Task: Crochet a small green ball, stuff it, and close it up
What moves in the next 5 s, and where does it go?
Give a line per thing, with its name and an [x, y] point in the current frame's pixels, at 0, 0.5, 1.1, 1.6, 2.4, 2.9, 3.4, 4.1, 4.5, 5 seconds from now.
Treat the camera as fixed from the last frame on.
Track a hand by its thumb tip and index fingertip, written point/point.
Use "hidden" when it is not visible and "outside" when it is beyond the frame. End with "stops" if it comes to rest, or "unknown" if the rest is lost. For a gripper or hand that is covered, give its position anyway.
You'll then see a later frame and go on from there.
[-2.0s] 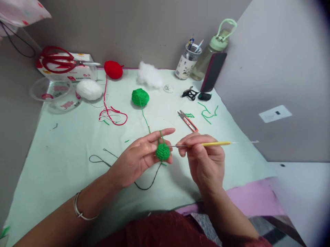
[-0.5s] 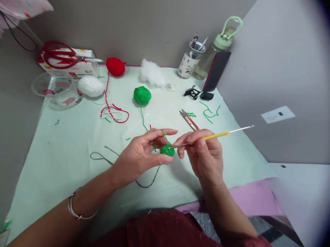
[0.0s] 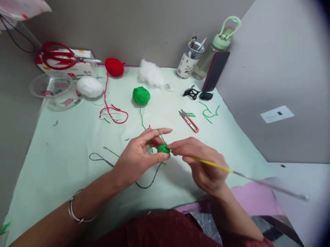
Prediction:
small green crocheted ball: [163, 150] [171, 146] [167, 150] [172, 149] [168, 151] [169, 157] [169, 158] [168, 148] [170, 151] [170, 152]
yellow-handled crochet hook: [217, 166] [215, 179] [213, 196] [197, 194] [229, 166] [228, 150] [224, 144] [209, 141] [215, 142] [208, 151]
left hand: [173, 153]/[173, 130] [173, 151]/[172, 133] [174, 156]/[169, 123] [177, 155]/[166, 126] [175, 159]/[167, 124] [169, 149]/[184, 140] [168, 150]/[184, 142] [171, 157]/[175, 133] [172, 157]/[178, 138] [174, 161]/[176, 131]

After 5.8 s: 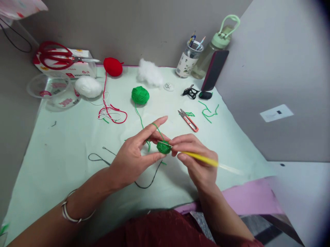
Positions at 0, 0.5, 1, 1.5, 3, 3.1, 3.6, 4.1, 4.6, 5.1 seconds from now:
yellow-handled crochet hook: [203, 158] [204, 162] [211, 150] [213, 155] [201, 150] [202, 156] [212, 170] [217, 161] [203, 148] [203, 163]
left hand: [167, 153]/[166, 118] [170, 152]/[164, 120] [167, 148]/[159, 117] [169, 150]/[161, 119] [171, 147]/[162, 123] [171, 146]/[161, 122] [168, 144]/[170, 128] [166, 152]/[170, 129] [166, 148]/[166, 124] [170, 149]/[169, 127]
right hand: [178, 153]/[174, 148] [177, 152]/[172, 147] [193, 148]/[185, 146] [189, 152]/[180, 151] [187, 147]/[180, 146] [182, 148]/[175, 146] [186, 156]/[180, 152] [194, 157]/[188, 153] [190, 146]/[184, 145] [182, 154]/[179, 149]

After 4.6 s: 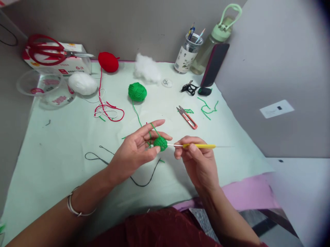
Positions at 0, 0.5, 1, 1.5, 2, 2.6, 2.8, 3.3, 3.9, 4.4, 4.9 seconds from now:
small green crocheted ball: [161, 143] [165, 146] [165, 145] [159, 147] [164, 145] [164, 144] [164, 145] [154, 145] [155, 151] [153, 148] [152, 153]
yellow-handled crochet hook: [201, 146] [201, 162] [204, 157] [203, 151] [206, 140] [200, 145] [201, 144] [207, 138] [177, 175] [201, 136] [203, 137]
left hand: [163, 146]/[164, 121] [167, 147]/[166, 125] [167, 146]/[159, 118] [162, 142]/[163, 125] [165, 140]/[171, 129] [164, 138]/[165, 120] [165, 143]/[165, 121] [155, 136]/[167, 126] [160, 137]/[163, 123] [159, 140]/[165, 125] [160, 144]/[167, 128]
right hand: [188, 144]/[182, 143] [180, 152]/[176, 148] [187, 151]/[184, 148] [186, 147]/[182, 145] [195, 139]/[187, 140] [178, 140]/[172, 136] [177, 140]/[169, 136] [190, 135]/[181, 136] [163, 147]/[154, 141] [186, 134]/[180, 134] [188, 134]/[184, 135]

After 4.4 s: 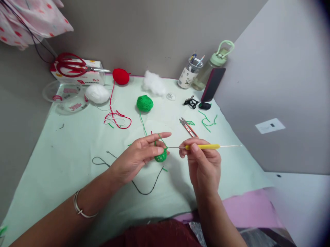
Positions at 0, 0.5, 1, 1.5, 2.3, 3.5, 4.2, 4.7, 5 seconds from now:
small green crocheted ball: [161, 156] [160, 160] [161, 156] [161, 154] [164, 155] [164, 160] [143, 139] [98, 117] [105, 121]
yellow-handled crochet hook: [205, 147] [206, 147] [204, 166] [212, 151] [199, 160] [181, 178] [172, 129] [108, 88] [117, 92]
orange thread snips: [189, 128] [189, 128] [189, 128] [189, 128] [189, 128] [189, 128] [187, 127] [174, 126] [148, 127]
left hand: [167, 149]/[171, 135] [168, 152]/[173, 138] [167, 144]/[168, 133] [168, 144]/[169, 133] [168, 145]/[164, 127] [170, 146]/[165, 129] [146, 124]/[144, 126] [85, 87]/[83, 94] [96, 92]/[91, 95]
right hand: [191, 144]/[186, 144] [193, 145]/[189, 145] [179, 153]/[173, 147] [190, 147]/[184, 145] [178, 149]/[171, 145] [171, 153]/[164, 148] [183, 132]/[181, 128] [178, 127]/[175, 128] [141, 134]/[142, 129]

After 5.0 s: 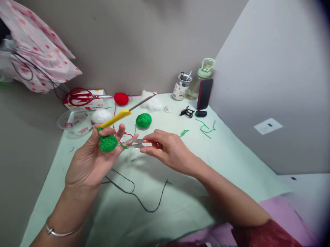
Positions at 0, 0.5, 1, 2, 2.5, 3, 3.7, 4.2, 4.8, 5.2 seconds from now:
small green crocheted ball: [108, 143] [109, 142] [142, 159] [147, 159] [143, 159] [138, 160] [129, 163] [131, 171] [141, 178] [148, 188]
yellow-handled crochet hook: [118, 117] [128, 118] [172, 145] [161, 149] [171, 147] [169, 145] [171, 141] stops
orange thread snips: [146, 143] [148, 155] [176, 152] [192, 156] [192, 156] [192, 156] [192, 156] [178, 151] hidden hidden
left hand: [100, 122]/[97, 125] [107, 124]/[105, 126] [148, 143]/[147, 145] [153, 149]/[155, 149] [154, 159]/[151, 162] [155, 156]/[151, 158] [140, 148]/[138, 149] [144, 151]/[146, 155] [145, 164]/[152, 161] [155, 178]/[152, 167]
right hand: [141, 151]/[142, 145] [147, 157]/[148, 157] [167, 155]/[164, 139] [155, 153]/[157, 163] [159, 153]/[163, 161] [159, 151]/[161, 157] [184, 144]/[183, 143] [180, 149]/[181, 154] [160, 156]/[159, 160] [161, 159]/[159, 162]

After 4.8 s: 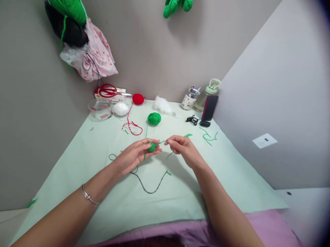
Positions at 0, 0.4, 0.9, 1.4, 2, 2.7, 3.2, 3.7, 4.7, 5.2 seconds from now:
small green crocheted ball: [152, 147] [157, 154] [158, 158] [154, 155] [155, 153] [189, 116] [182, 115] [179, 113] stops
left hand: [154, 144]/[159, 143] [161, 155]/[158, 148] [160, 154]/[163, 154] [156, 146]/[163, 149] [158, 149]/[161, 146] [150, 144]/[153, 149] [149, 143]/[153, 149] [108, 119]/[110, 119] [178, 145]/[174, 147] [139, 113]/[139, 114]
right hand: [167, 140]/[165, 146] [168, 139]/[165, 145] [166, 141]/[162, 147] [167, 141]/[163, 146] [169, 140]/[165, 144] [188, 106]/[186, 106] [179, 106]/[178, 104] [140, 152]/[138, 151] [96, 124]/[92, 123] [168, 142]/[168, 141]

